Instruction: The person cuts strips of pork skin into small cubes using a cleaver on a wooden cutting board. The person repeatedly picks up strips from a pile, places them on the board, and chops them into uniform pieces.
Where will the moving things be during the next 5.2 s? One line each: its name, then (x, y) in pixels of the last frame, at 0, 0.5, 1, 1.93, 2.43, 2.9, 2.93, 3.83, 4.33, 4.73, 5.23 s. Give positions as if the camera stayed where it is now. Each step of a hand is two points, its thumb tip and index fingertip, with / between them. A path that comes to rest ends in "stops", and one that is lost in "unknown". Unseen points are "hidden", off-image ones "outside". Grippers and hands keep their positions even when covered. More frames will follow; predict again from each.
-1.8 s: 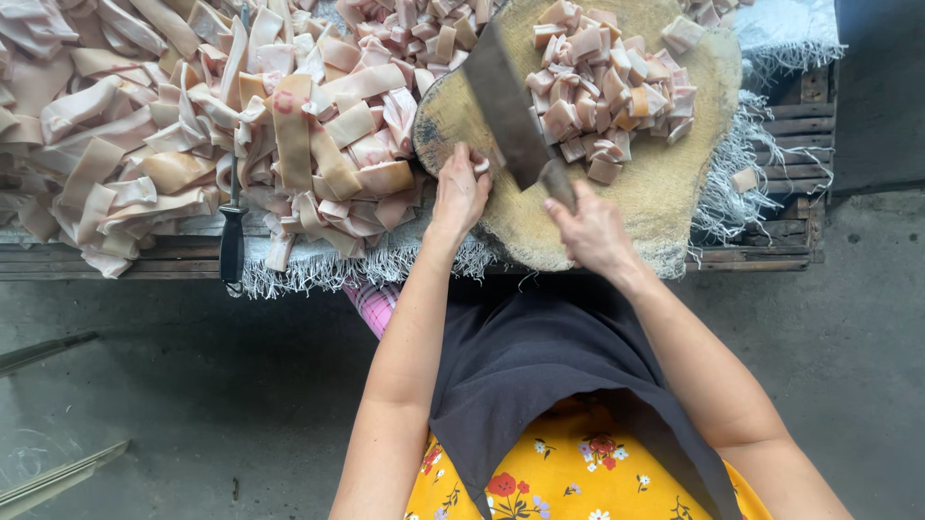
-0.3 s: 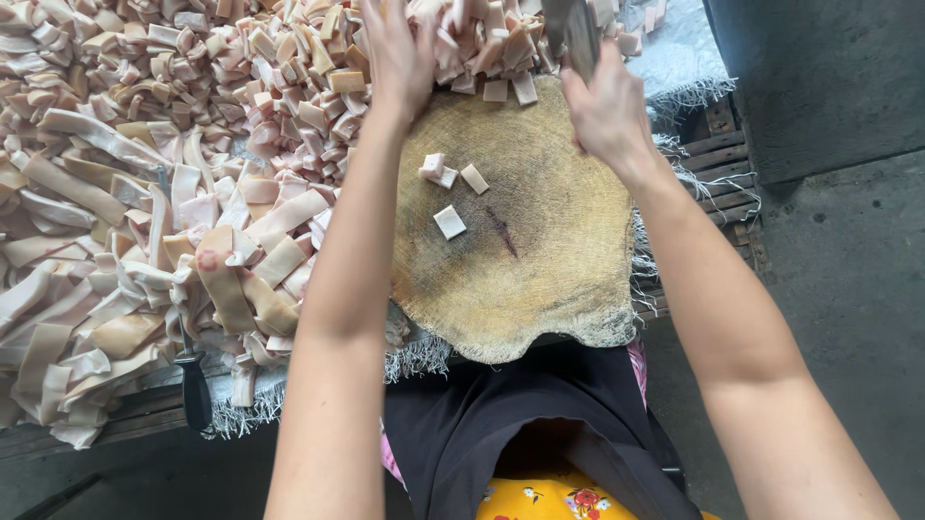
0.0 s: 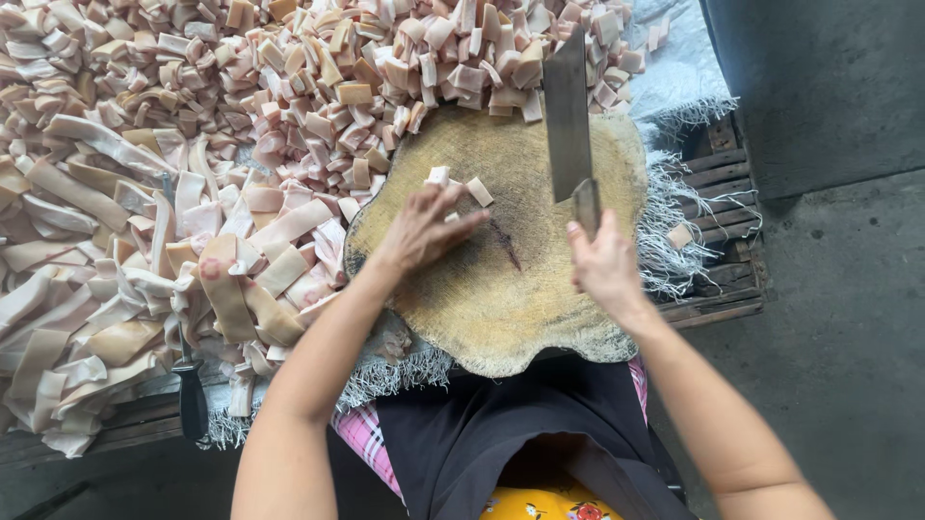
steel cleaver with wooden handle: (571, 137) (423, 61) (575, 159) (537, 211) (527, 214) (535, 233) (534, 235) (536, 240) (541, 239) (512, 242) (460, 227)
few loose pork skin cubes: (455, 185) (370, 26) hidden hidden hidden hidden hidden hidden hidden hidden hidden
pale pork skin strip: (272, 315) (272, 315) (272, 315) (272, 315) (272, 315) (272, 315) (272, 315) (267, 312) (294, 338) (429, 274) (433, 282)
left hand: (445, 219)/(490, 209) (354, 50)/(360, 28) (466, 195)/(505, 163) (681, 195)/(685, 184) (686, 224)/(678, 211) (484, 32)/(459, 15) (458, 38)/(427, 6) (287, 307)/(265, 310) (326, 323)/(346, 312) (396, 291)/(392, 282) (404, 298)/(400, 292)
right hand: (570, 220)/(585, 220) (444, 144)/(459, 138) (575, 244)/(592, 239) (566, 299)/(568, 286) (540, 294)/(560, 279) (550, 305)/(556, 307) (549, 306)/(556, 307) (551, 299)/(560, 300) (564, 309)/(566, 294) (554, 315)/(568, 298) (508, 295)/(527, 278)

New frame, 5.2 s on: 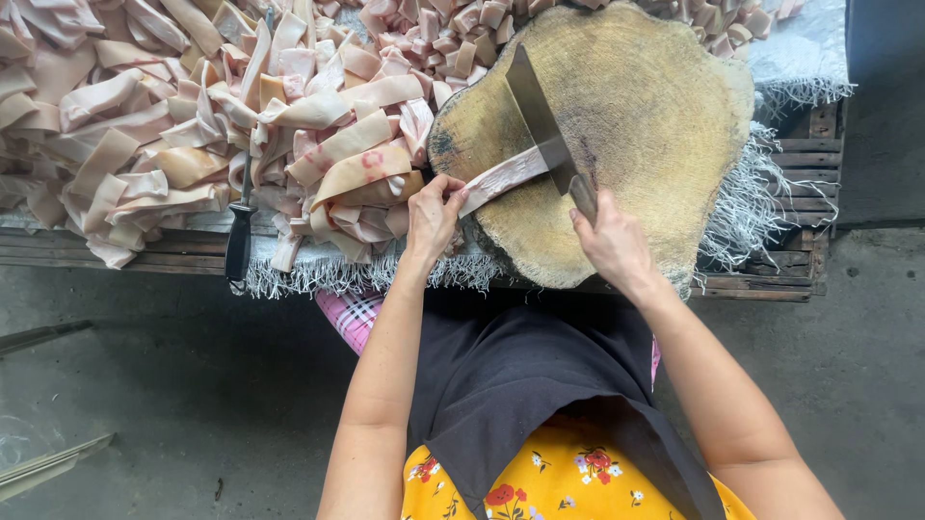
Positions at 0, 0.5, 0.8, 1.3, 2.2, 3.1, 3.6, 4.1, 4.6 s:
steel cleaver with wooden handle: (545, 130) (570, 94) (533, 132) (529, 132) (539, 122) (562, 77) (547, 90) (525, 143) (506, 145)
left hand: (464, 190)/(460, 185) (457, 190)/(454, 185) (445, 193)/(441, 189) (463, 188)/(459, 182) (458, 172)/(454, 167) (473, 173)/(468, 169) (474, 173)/(472, 171) (471, 172)/(469, 168) (479, 164)/(477, 159)
right hand: (572, 211)/(593, 202) (583, 191)/(600, 185) (564, 211)/(586, 200) (566, 211)/(590, 195) (567, 199)/(589, 185) (577, 189)/(594, 181) (573, 188)/(589, 180) (561, 214)/(579, 210) (537, 215)/(557, 204)

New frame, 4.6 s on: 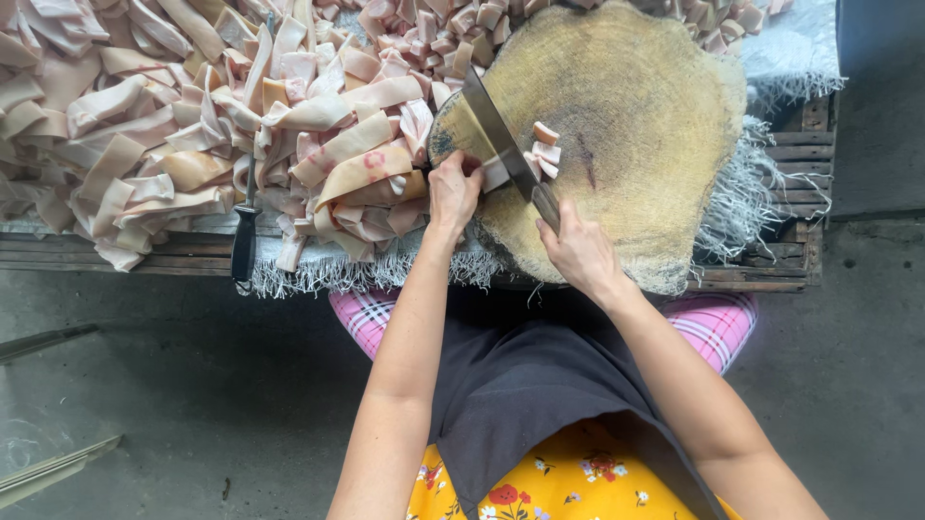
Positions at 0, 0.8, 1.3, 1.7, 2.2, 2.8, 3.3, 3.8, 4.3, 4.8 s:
steel cleaver with wooden handle: (506, 144) (531, 108) (528, 152) (599, 138) (608, 83) (577, 81) (591, 79) (565, 87) (541, 96) (518, 125)
pork skin strip with red stamp: (364, 170) (364, 170) (353, 161) (510, 150) (493, 162) (483, 164) (486, 166) (493, 168) stops
left hand: (479, 163)/(476, 158) (445, 166)/(444, 154) (333, 173)/(331, 157) (473, 134)/(467, 143) (447, 174)/(443, 168) (448, 170)/(443, 163) (455, 170)/(452, 165) (466, 169)/(465, 167) (475, 170)/(473, 167) (472, 168)/(476, 165)
right hand: (537, 216)/(557, 204) (555, 206)/(571, 201) (565, 229)/(584, 221) (606, 216)/(625, 220) (598, 183)/(615, 173) (571, 183)/(592, 175) (589, 178)/(606, 169) (574, 191)/(590, 184) (565, 200)/(582, 188) (554, 217)/(573, 205)

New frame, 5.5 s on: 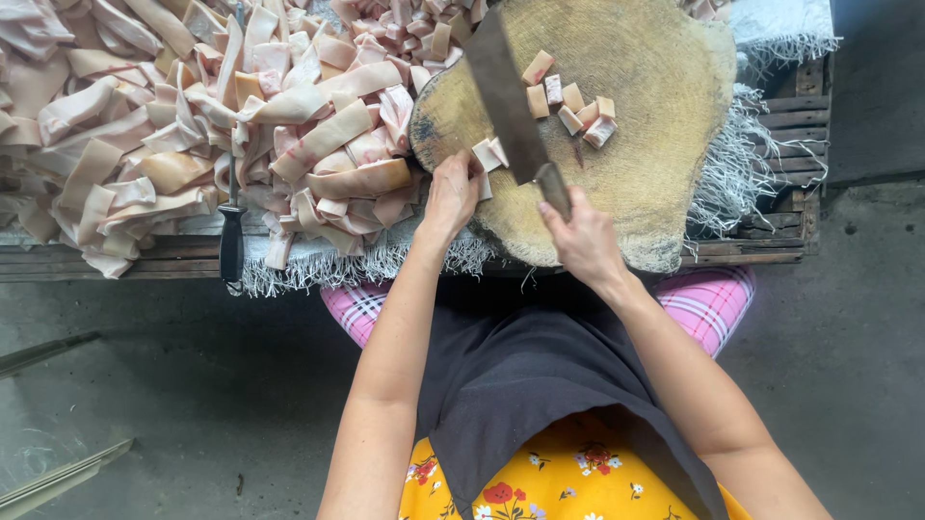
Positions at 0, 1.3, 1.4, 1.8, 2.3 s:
steel cleaver with wooden handle: (512, 113) (478, 151) (522, 129) (576, 109) (571, 109)
tan pork skin strip: (360, 179) (360, 179) (358, 179) (395, 153) (486, 151)
left hand: (477, 174)/(475, 167) (333, 184)/(322, 163) (347, 198)/(334, 167) (399, 156)/(400, 135) (465, 148)/(457, 161)
right hand: (543, 207)/(557, 204) (531, 221)/(549, 211) (558, 203)/(578, 193) (589, 193)/(613, 189) (590, 193)/(609, 183)

